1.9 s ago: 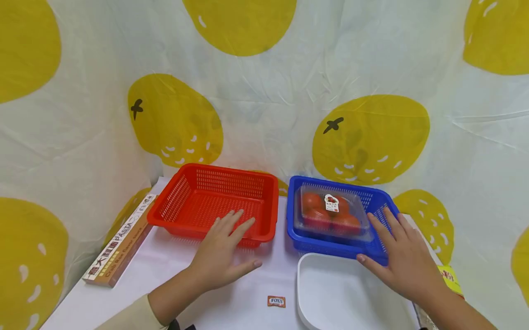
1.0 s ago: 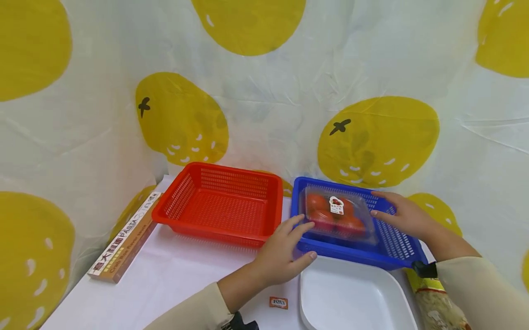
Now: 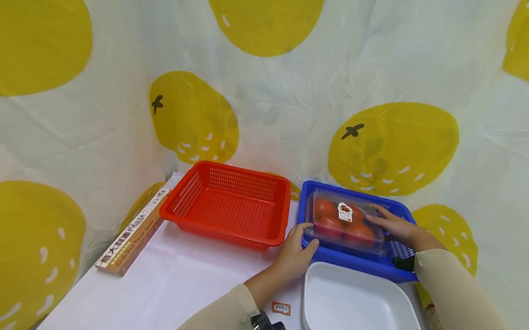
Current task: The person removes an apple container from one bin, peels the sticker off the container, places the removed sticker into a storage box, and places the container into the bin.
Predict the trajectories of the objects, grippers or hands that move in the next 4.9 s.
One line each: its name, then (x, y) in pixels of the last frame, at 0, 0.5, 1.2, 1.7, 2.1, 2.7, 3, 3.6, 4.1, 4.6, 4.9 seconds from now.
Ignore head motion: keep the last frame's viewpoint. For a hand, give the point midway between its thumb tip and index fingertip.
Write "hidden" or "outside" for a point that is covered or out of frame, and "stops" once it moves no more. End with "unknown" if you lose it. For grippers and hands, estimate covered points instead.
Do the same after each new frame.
clear plastic container of red fruit: (345, 223) (346, 221) (350, 219) (361, 214) (365, 210) (328, 236) (299, 245) (234, 264) (205, 278) (203, 281) (202, 282)
white sticker with red fruit picture: (345, 213) (346, 211) (346, 209) (358, 203) (363, 197) (326, 223) (297, 231) (234, 248) (207, 262) (205, 268) (206, 269)
left hand: (321, 232) (323, 232) (322, 230) (329, 226) (319, 211) (286, 199) (262, 201) (202, 216) (181, 230) (188, 242) (190, 244)
right hand: (374, 211) (373, 211) (376, 204) (391, 198) (401, 195) (370, 218) (343, 228) (282, 239) (255, 255) (251, 263) (248, 264)

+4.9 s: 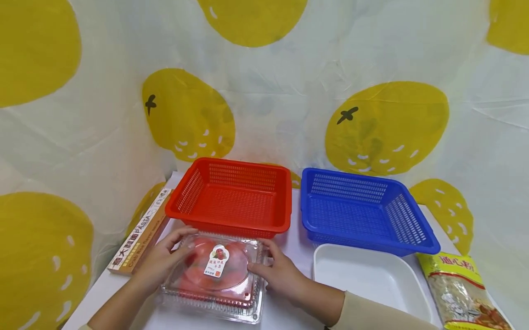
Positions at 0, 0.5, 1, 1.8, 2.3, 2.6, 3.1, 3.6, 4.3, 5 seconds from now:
white sticker with red fruit picture: (217, 261) (217, 260) (216, 263) (215, 265) (253, 265) (307, 267) (355, 287) (355, 291) stops
left hand: (200, 239) (199, 240) (200, 241) (200, 242) (200, 243) (200, 242) (199, 242) (199, 241) (184, 226) (177, 203)
right hand: (257, 253) (254, 253) (220, 252) (227, 259) (254, 253) (311, 252) (360, 274) (362, 285) (319, 264) (267, 246)

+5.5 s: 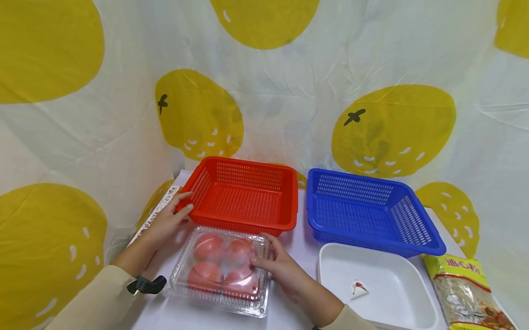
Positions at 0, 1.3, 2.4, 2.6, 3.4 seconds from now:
clear plastic container of red fruit: (222, 270) (228, 274) (241, 187) (237, 187) (231, 189)
right hand: (261, 247) (269, 247) (271, 170) (265, 169) (261, 174)

